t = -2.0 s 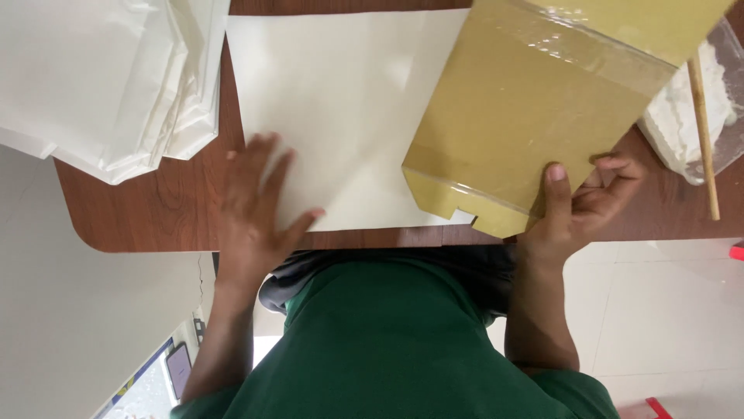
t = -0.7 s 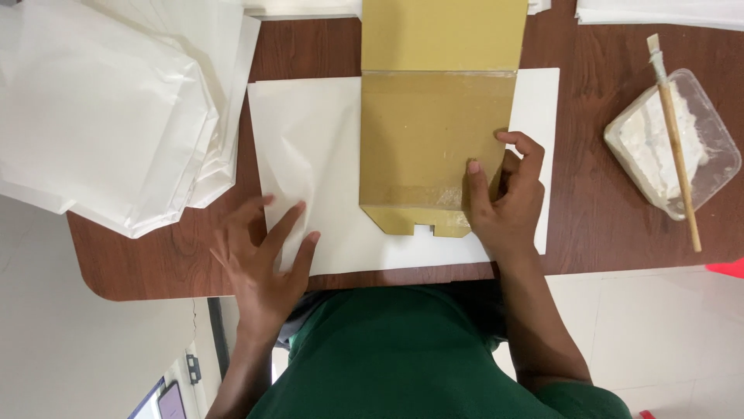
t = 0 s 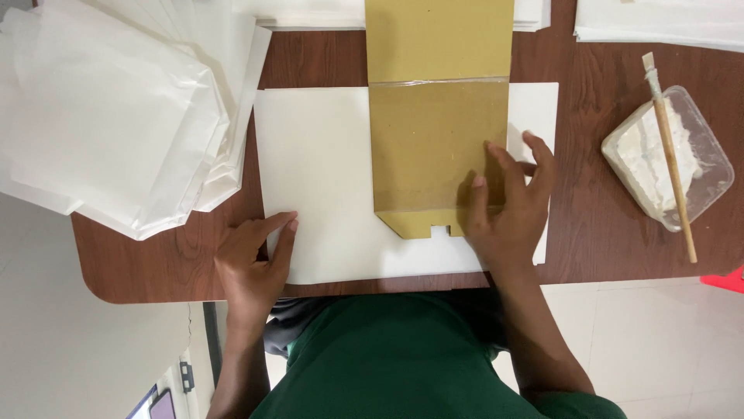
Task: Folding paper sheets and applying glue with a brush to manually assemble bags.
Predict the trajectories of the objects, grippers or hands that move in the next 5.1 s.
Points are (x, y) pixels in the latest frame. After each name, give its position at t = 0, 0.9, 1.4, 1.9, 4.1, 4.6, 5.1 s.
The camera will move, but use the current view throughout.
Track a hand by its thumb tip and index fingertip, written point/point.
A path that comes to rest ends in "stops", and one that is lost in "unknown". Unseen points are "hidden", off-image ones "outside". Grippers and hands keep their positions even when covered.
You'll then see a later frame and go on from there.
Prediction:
yellow-brown cardboard template: (439, 87) (438, 89) (440, 69) (448, 68) hidden hidden (497, 153)
white paper sheet: (355, 184) (365, 190) (429, 166) (434, 186) (427, 182) (433, 177) (450, 185)
left hand: (290, 222)/(293, 216) (300, 243)/(316, 244) (476, 227)/(493, 212) (436, 221)/(447, 160) (408, 238)/(451, 147) (400, 250)/(452, 144) (428, 184)/(457, 156)
right hand: (479, 174)/(489, 148) (457, 218)/(460, 199) (494, 225)/(477, 193) (482, 219)/(476, 212) unknown

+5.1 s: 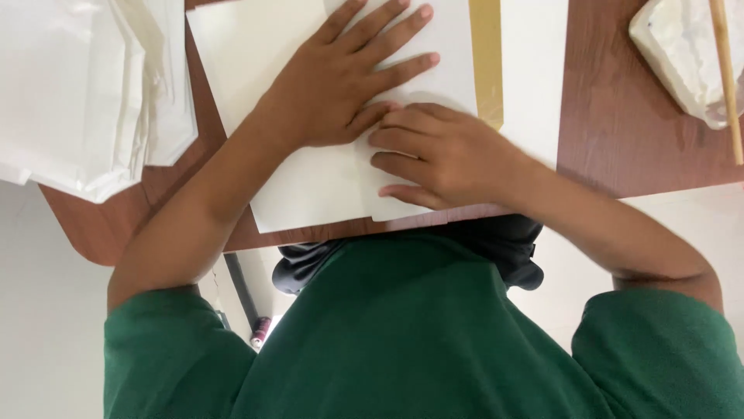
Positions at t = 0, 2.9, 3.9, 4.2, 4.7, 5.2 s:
white paper sheet: (430, 93) (403, 136) (427, 104) stops
left hand: (402, 96)/(435, 54) (383, 91)/(373, 58) (415, 157)/(435, 62) stops
right hand: (376, 188)/(374, 155) (531, 134)/(474, 140) (519, 120)/(558, 78) (520, 119)/(530, 93) (521, 117)/(538, 86) (526, 43)/outside

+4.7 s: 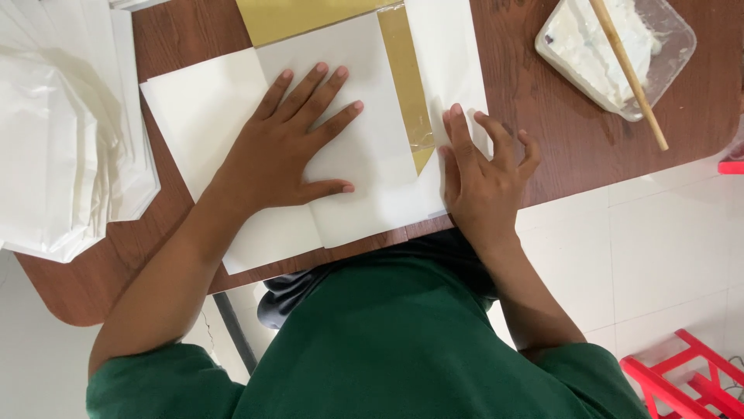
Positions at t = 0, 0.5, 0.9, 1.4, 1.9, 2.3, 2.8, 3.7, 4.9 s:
left hand: (357, 185)/(361, 103) (358, 184)/(360, 102) (354, 184)/(357, 102) (356, 184)/(359, 102) (356, 185)/(360, 102) (357, 183)/(360, 102) (392, 31)/outside outside (428, 21)/outside
right hand: (449, 139)/(454, 112) (437, 78)/(444, 25) (416, 62)/(438, 3) (423, 41)/outside (436, 33)/(432, 19) (432, 21)/(447, 16) (420, 21)/(462, 40) (437, 4)/(467, 35) (427, 14)/(455, 40)

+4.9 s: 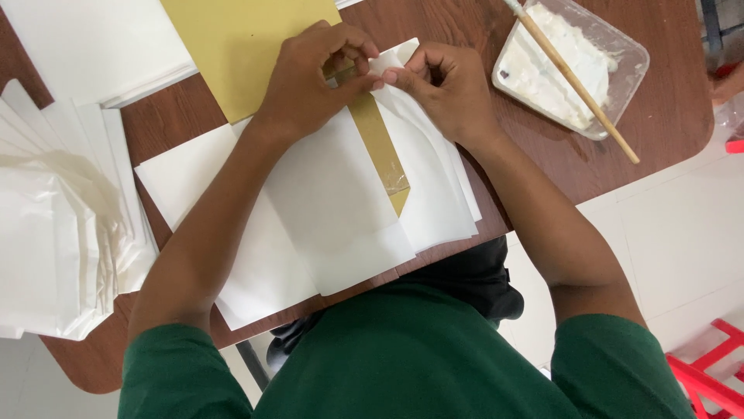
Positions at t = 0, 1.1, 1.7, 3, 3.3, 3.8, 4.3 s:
white paper sheet: (337, 189) (330, 191) (333, 191) (347, 206) (335, 218) (327, 226) (321, 201)
left hand: (383, 80)/(373, 60) (311, 80)/(324, 71) (298, 133)/(302, 118) (398, 179)/(388, 128) (398, 192)/(387, 148) (365, 183)/(353, 164) (346, 249)/(340, 164)
right hand: (383, 72)/(412, 91) (374, 124)/(394, 139) (358, 122)/(368, 132) (391, 87)/(405, 106) (393, 96)/(405, 114) (374, 90)/(398, 104) (360, 119)/(361, 78)

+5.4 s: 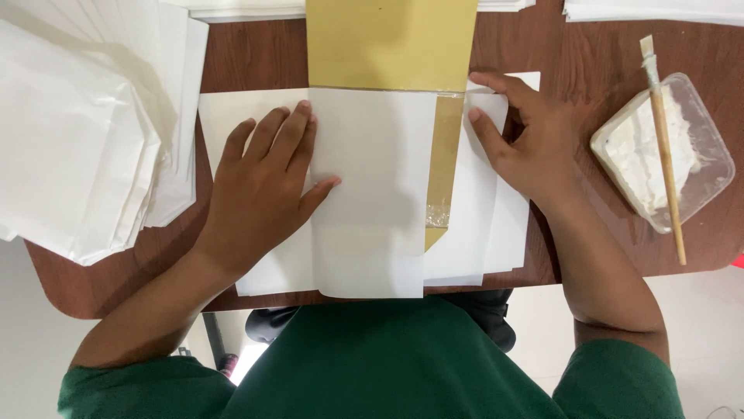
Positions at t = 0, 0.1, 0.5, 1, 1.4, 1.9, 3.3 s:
yellow-brown cardboard template: (389, 66) (389, 66) (387, 69) (387, 70) (388, 67) (381, 67) (356, 95)
white paper sheet: (378, 192) (377, 192) (376, 193) (376, 195) (377, 193) (375, 197) (349, 221)
left hand: (337, 175)/(309, 118) (337, 173)/(308, 117) (336, 161)/(310, 115) (347, 178)/(322, 108) (342, 161)/(305, 95) (329, 148)/(301, 114) (289, 128)/(263, 173)
right hand: (474, 109)/(477, 78) (474, 107)/(474, 76) (474, 109)/(477, 71) (478, 108)/(476, 74) (476, 108)/(478, 72) (465, 67)/(465, 54) (445, 93)/(440, 97)

